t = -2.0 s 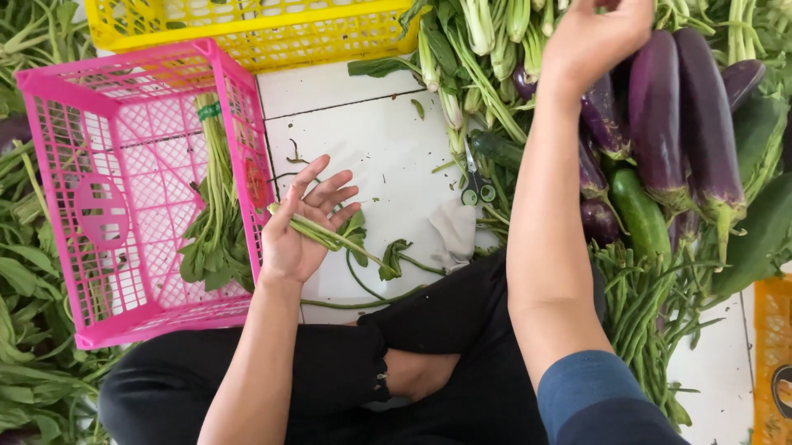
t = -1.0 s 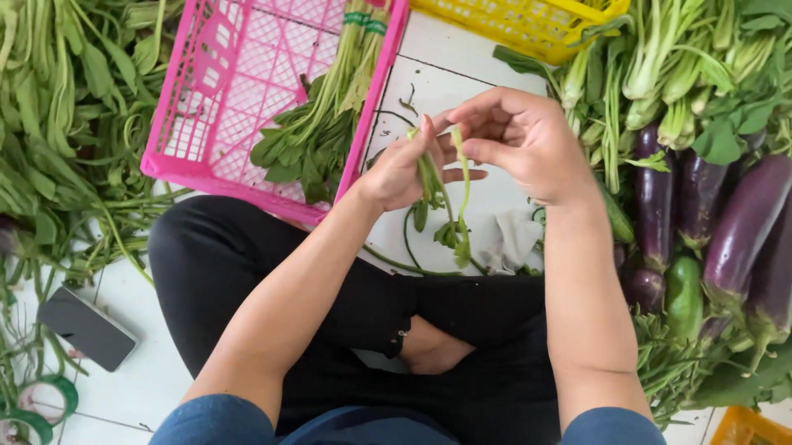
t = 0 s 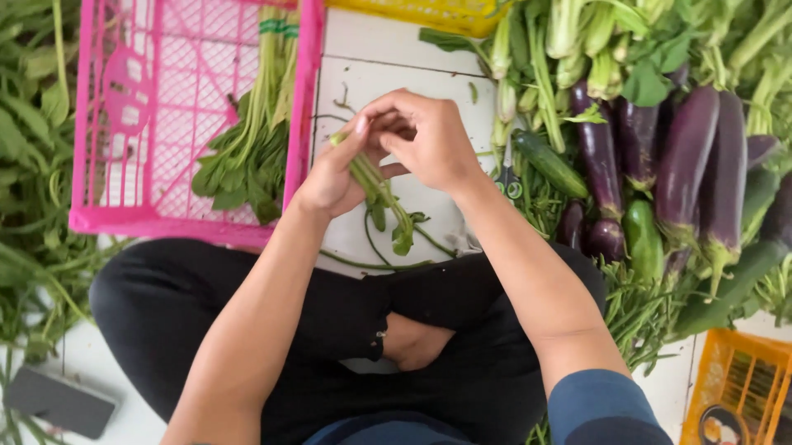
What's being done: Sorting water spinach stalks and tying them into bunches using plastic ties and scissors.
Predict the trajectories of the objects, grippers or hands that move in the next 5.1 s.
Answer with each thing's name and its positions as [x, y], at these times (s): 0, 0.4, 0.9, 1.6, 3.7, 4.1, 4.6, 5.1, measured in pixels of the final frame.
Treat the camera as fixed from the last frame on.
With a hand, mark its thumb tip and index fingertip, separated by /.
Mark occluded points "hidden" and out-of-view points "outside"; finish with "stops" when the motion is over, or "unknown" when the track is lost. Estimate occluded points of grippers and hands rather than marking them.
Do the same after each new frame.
bunch of water spinach stalks: [370, 180] [389, 190] [394, 187] [393, 180] [392, 188] stops
left hand: [367, 121]/[400, 93] [381, 134]/[407, 106] [384, 128]/[411, 107] [383, 130]/[412, 107] [385, 131]/[416, 114] [385, 130]/[415, 117] stops
right hand: [383, 137]/[367, 114] [579, 22]/[582, 8] [538, 52]/[552, 26] [571, 56]/[585, 23] unknown

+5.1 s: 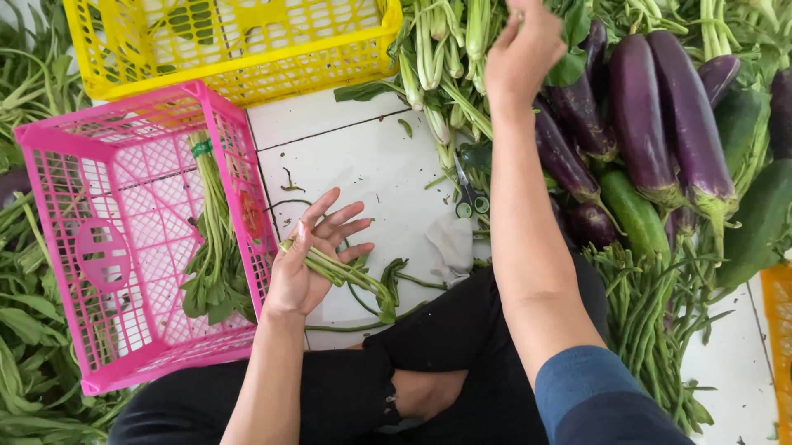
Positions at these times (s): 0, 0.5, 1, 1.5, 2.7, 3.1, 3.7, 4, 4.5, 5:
bunch of water spinach stalks: [335, 271] [339, 270] [338, 271] [337, 270] [337, 274] [331, 274] [295, 289] [295, 306] [309, 276] [279, 264]
thick leafy water spinach stalk: hidden hidden hidden [554, 1] [516, 13] [553, 27] [371, 209] [310, 308] hidden hidden
left hand: [303, 223]/[335, 194] [307, 223]/[337, 194] [305, 223]/[336, 195] [303, 222]/[337, 195] [301, 226]/[337, 196] [296, 226]/[329, 195] [231, 237]/[291, 188] [205, 264]/[295, 202] [267, 232]/[286, 171] [257, 223]/[271, 164]
right hand: [507, 22]/outside [521, 31]/[528, 21] outside outside [532, 17]/outside outside [370, 183]/[365, 148] [285, 268]/[266, 264] [285, 267]/[274, 246] [279, 243]/[279, 243]

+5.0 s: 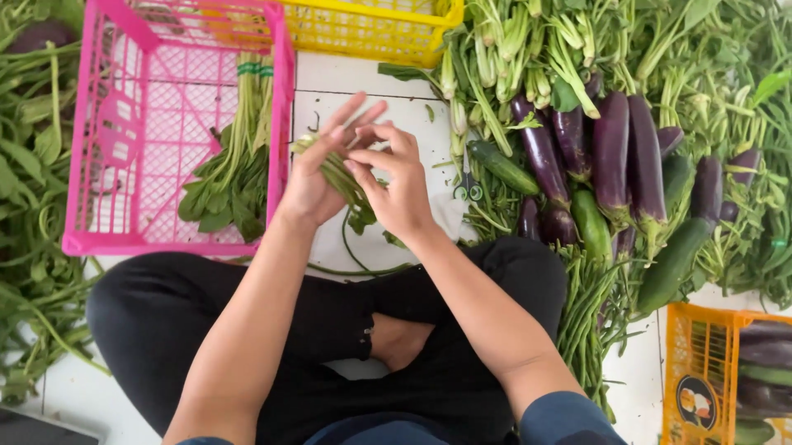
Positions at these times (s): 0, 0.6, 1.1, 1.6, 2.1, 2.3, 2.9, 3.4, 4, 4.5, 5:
bunch of water spinach stalks: [339, 178] [363, 180] [373, 187] [369, 177] [364, 168] [364, 165] [357, 187] [358, 195] [354, 185] [338, 181] [361, 222]
pale thick water spinach stalk: hidden hidden hidden hidden hidden hidden [459, 134] [446, 189] [354, 173] [334, 168] [362, 210]
left hand: [340, 131]/[360, 92] [360, 141]/[367, 107] [374, 148]/[385, 124] [370, 142]/[381, 117] [368, 131]/[378, 106] [362, 121]/[378, 101] [342, 130]/[374, 105] [339, 131]/[386, 111] [344, 126]/[365, 104] [287, 120]/[301, 74] [360, 170]/[371, 144]
right hand: [348, 157]/[346, 158] [518, 90]/[521, 76] [510, 70]/[524, 38] [530, 10]/outside outside outside [485, 88]/[487, 62] [441, 140]/[450, 109] [373, 139]/[357, 130] [400, 185]/[356, 186] [384, 190]/[385, 191]

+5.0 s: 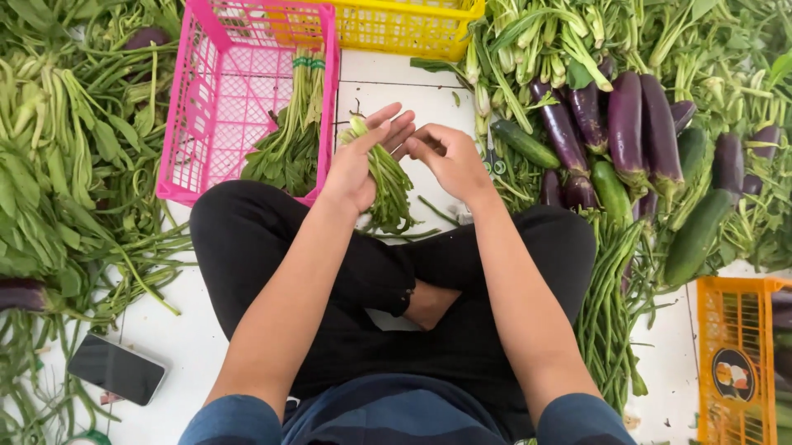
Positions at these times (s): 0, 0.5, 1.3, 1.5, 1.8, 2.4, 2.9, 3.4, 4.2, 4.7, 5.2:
bunch of water spinach stalks: [385, 174] [390, 168] [393, 167] [391, 160] [378, 148] [365, 140] [367, 140] [371, 147] [382, 151] stops
pale thick water spinach stalk: [386, 163] [387, 157] [397, 153] [399, 142] [431, 107] [443, 99] [468, 82] [448, 106] [382, 143] hidden hidden
left hand: [385, 125]/[395, 106] [387, 119]/[395, 99] [374, 109]/[400, 101] [371, 105]/[392, 91] [355, 94]/[373, 75] [351, 91]/[361, 70] [363, 102]/[369, 75] [365, 103]/[371, 79] [366, 112]/[375, 101] [369, 109]/[373, 93] [370, 108]/[375, 92]
right hand: [405, 142]/[406, 148] [394, 163]/[400, 149] [392, 159]/[396, 150] [395, 149]/[398, 140] [429, 109]/[433, 109] [448, 93]/[447, 91] [478, 82]/[471, 77] [454, 98]/[451, 99] [405, 121]/[400, 120] [515, 126]/[519, 118] [583, 33]/[604, 26]

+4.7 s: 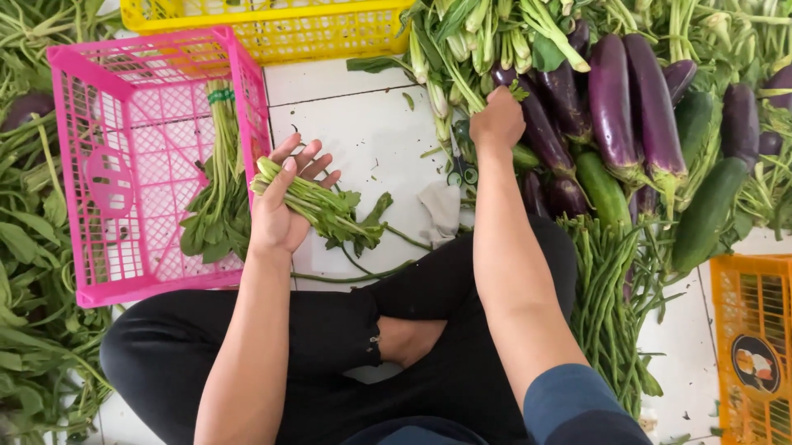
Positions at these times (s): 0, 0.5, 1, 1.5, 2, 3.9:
branching water spinach stalk: hidden [511, 28] [533, 85] [511, 32] hidden hidden
left hand: [291, 165]/[294, 139] [291, 165]/[296, 138] [274, 158]/[295, 133] [277, 158]/[297, 133] [277, 159]/[298, 135] [288, 166]/[300, 147]
right hand: [486, 116]/[490, 105] [545, 32]/[573, 17] [583, 33]/outside outside unknown

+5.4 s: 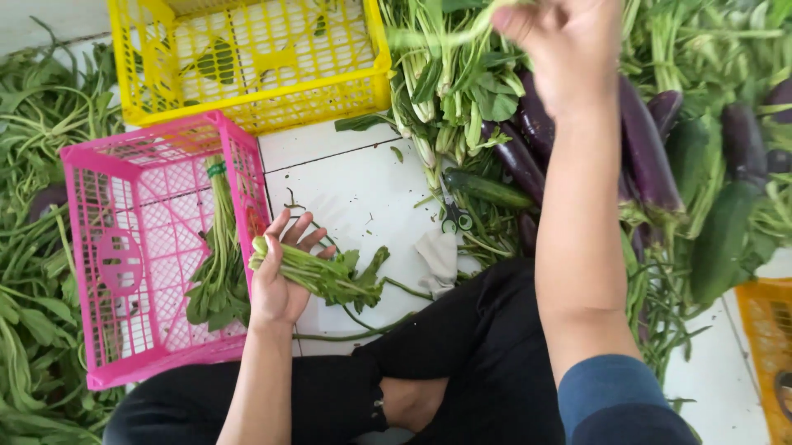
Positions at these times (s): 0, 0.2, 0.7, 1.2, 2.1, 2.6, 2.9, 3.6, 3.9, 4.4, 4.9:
bunch of water spinach stalks: [316, 272] [311, 270] [320, 307] [316, 316] [313, 265] [314, 264] [314, 264] [307, 262] [296, 264] [291, 269] [292, 270]
long slender water spinach stalk: hidden [421, 171] [329, 348] [336, 341] [333, 280] [336, 279] [336, 278] [339, 275] [373, 216] [408, 187] [405, 177]
left hand: [271, 237]/[285, 213] [263, 238]/[290, 216] [262, 261]/[316, 229] [286, 254]/[313, 224] [287, 227]/[283, 202] [298, 225]/[287, 202] [303, 228]/[289, 205] [244, 227]/[288, 198] [235, 230]/[270, 201] [224, 235]/[264, 204] [230, 236]/[273, 205]

